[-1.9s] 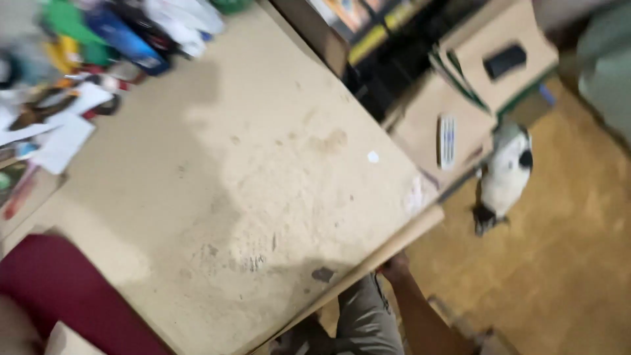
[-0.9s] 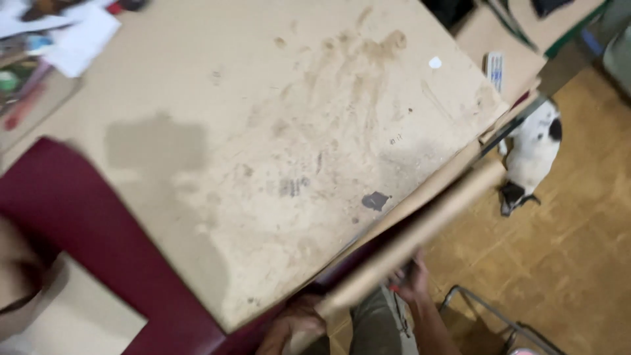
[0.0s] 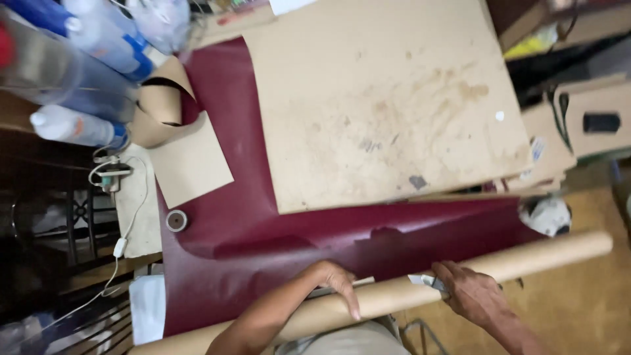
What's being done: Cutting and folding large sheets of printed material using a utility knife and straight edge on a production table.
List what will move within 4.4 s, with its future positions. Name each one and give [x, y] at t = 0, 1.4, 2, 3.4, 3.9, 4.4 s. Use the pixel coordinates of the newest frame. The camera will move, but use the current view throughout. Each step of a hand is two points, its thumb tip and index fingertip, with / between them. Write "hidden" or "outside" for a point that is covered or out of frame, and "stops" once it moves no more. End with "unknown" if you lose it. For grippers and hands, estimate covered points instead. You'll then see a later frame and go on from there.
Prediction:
roll of maroon cover material with tan backing: [389, 296] [345, 233] [311, 231] [469, 188] [460, 189] [462, 184]
narrow cardboard spine strip: [357, 283] [217, 231] [226, 228] [422, 176] [310, 205] [310, 209]
utility knife: [432, 283] [380, 198] [265, 127] [484, 179] [466, 175] [471, 165]
left hand: [354, 319]/[355, 302] [262, 256]/[273, 238] [269, 246]/[277, 236] [429, 209]/[419, 208] [356, 223]/[351, 206] [357, 221]/[354, 203]
right hand: [447, 294]/[434, 269] [381, 213]/[378, 208] [260, 134]/[268, 137] [503, 202]/[478, 167] [496, 191]/[482, 181] [490, 184]/[483, 173]

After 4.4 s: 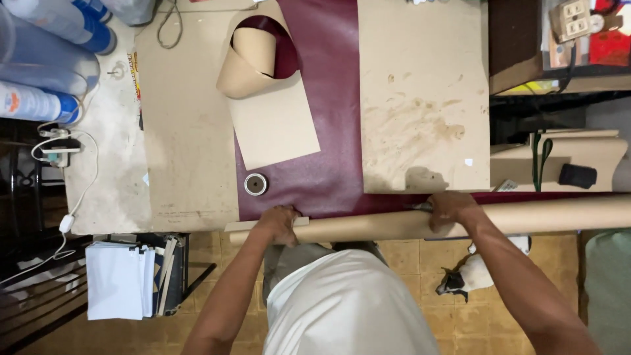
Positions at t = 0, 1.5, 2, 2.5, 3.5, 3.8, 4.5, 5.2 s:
roll of maroon cover material with tan backing: [409, 225] [364, 213] stops
square cardboard panel: [276, 123] [300, 96] [309, 50] [311, 46] [318, 46] [316, 44] [313, 41] [321, 75]
narrow cardboard spine strip: [251, 225] [252, 131] [256, 44] [256, 53] [254, 72] [270, 85] [261, 116] [258, 147]
utility knife: [424, 206] [348, 118] [359, 64] [360, 64] [365, 57] [363, 58] [365, 55] [364, 94]
left hand: [295, 246]/[299, 224] [246, 139]/[249, 130] [251, 58]/[256, 27] outside [260, 67]/[254, 60] [275, 86]/[274, 78] [269, 77]/[269, 74] [268, 104]/[268, 99]
right hand: [435, 232]/[434, 215] [335, 116]/[340, 121] [343, 66]/[351, 73] [345, 65]/[349, 66] [351, 60]/[356, 65] [353, 62]/[356, 61] [351, 60]/[353, 60] [351, 94]/[349, 103]

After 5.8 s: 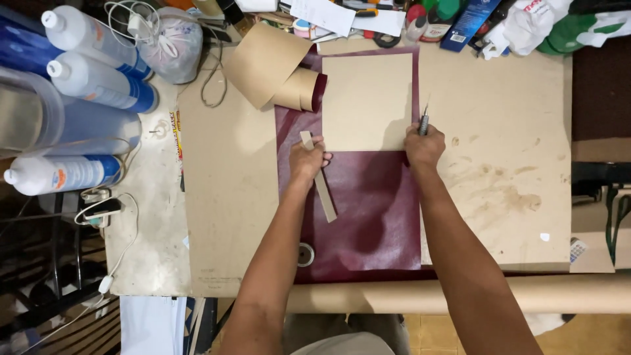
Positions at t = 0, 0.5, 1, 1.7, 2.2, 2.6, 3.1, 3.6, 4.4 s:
square cardboard panel: [368, 103] [372, 122] [368, 217] stops
narrow cardboard spine strip: [321, 187] [305, 205] [314, 232] [307, 270] [370, 222] [370, 159] stops
utility knife: [424, 123] [436, 141] [427, 235] [441, 234] [424, 221] [432, 162] [428, 160] [427, 148] [430, 145]
left hand: [322, 145]/[322, 140] [324, 164]/[325, 166] [322, 238]/[320, 235] [333, 245]/[333, 237] [345, 244]/[332, 214] [312, 180]/[309, 161] [316, 185]/[323, 163] [314, 171]/[321, 146] [314, 174]/[325, 147]
right hand: [413, 128]/[414, 129] [420, 151]/[420, 153] [412, 244]/[419, 243] [418, 235]/[423, 235] [412, 214]/[408, 219] [424, 162]/[424, 171] [414, 159]/[416, 156] [415, 147]/[417, 138] [418, 145]/[418, 135]

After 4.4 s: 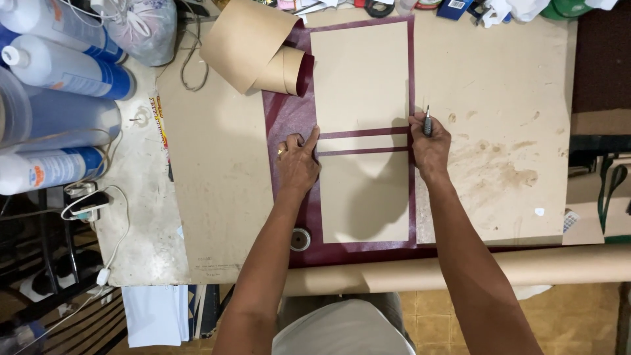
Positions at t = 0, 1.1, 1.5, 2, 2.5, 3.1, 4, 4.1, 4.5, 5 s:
utility knife: [427, 124] [429, 124] [439, 162] [427, 156] [425, 156] [426, 156] [429, 193] stops
left hand: [308, 159]/[317, 131] [306, 160]/[317, 130] [303, 175]/[310, 152] [308, 178]/[318, 154] [307, 179]/[318, 153] [307, 176]/[319, 154] [325, 206]/[321, 196] stops
right hand: [415, 125]/[414, 114] [417, 125]/[416, 117] [422, 162]/[420, 154] [416, 154]/[415, 141] [415, 157]/[414, 142] [415, 156]/[415, 141] [408, 196]/[415, 190] stops

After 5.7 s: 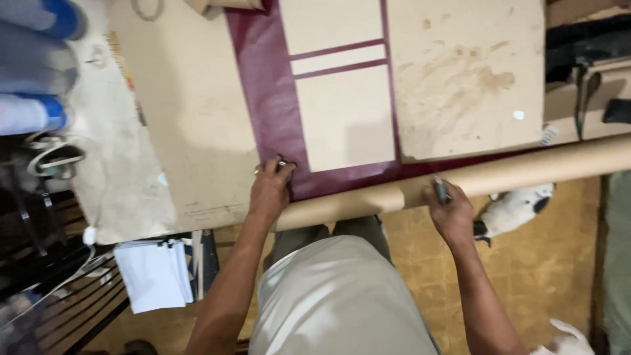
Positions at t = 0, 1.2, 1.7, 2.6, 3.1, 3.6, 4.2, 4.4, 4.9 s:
utility knife: [441, 190] [334, 128] outside outside outside outside [278, 18] [282, 37] [281, 44]
small round metal weight: [281, 166] [268, 173] stops
left hand: [283, 187]/[293, 168] [258, 5]/outside outside outside outside [256, 13]/outside [259, 21]/outside [261, 23]/outside [278, 72]/[264, 10]
right hand: [425, 189]/[435, 181] [333, 142]/[340, 120] [279, 14]/outside outside outside outside [282, 40]/[281, 13] [285, 55]/[283, 27] [283, 57]/[284, 34]

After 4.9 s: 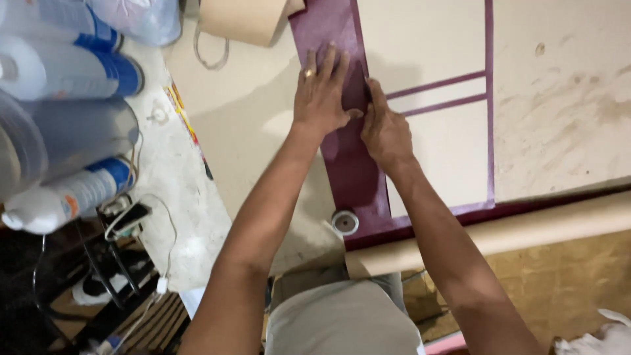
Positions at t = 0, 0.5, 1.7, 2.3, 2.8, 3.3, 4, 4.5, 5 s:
utility knife: [368, 91] [374, 119] [381, 171] [388, 203] [388, 219] [392, 233] [395, 242] [395, 242] hidden
left hand: [358, 118]/[346, 51] [354, 137]/[345, 53] [367, 196]/[351, 116] [368, 198]/[351, 117] [367, 201]/[351, 121] [367, 197]/[345, 138] [367, 196]/[346, 131] [365, 199]/[350, 123] [366, 185]/[357, 144]
right hand: [371, 106]/[372, 79] [377, 139]/[377, 112] [383, 192]/[387, 168] [390, 224]/[393, 202] [392, 245]/[394, 240] [396, 255]/[397, 230] [402, 269]/[401, 240] [402, 268]/[401, 239] [429, 247]/[405, 228]

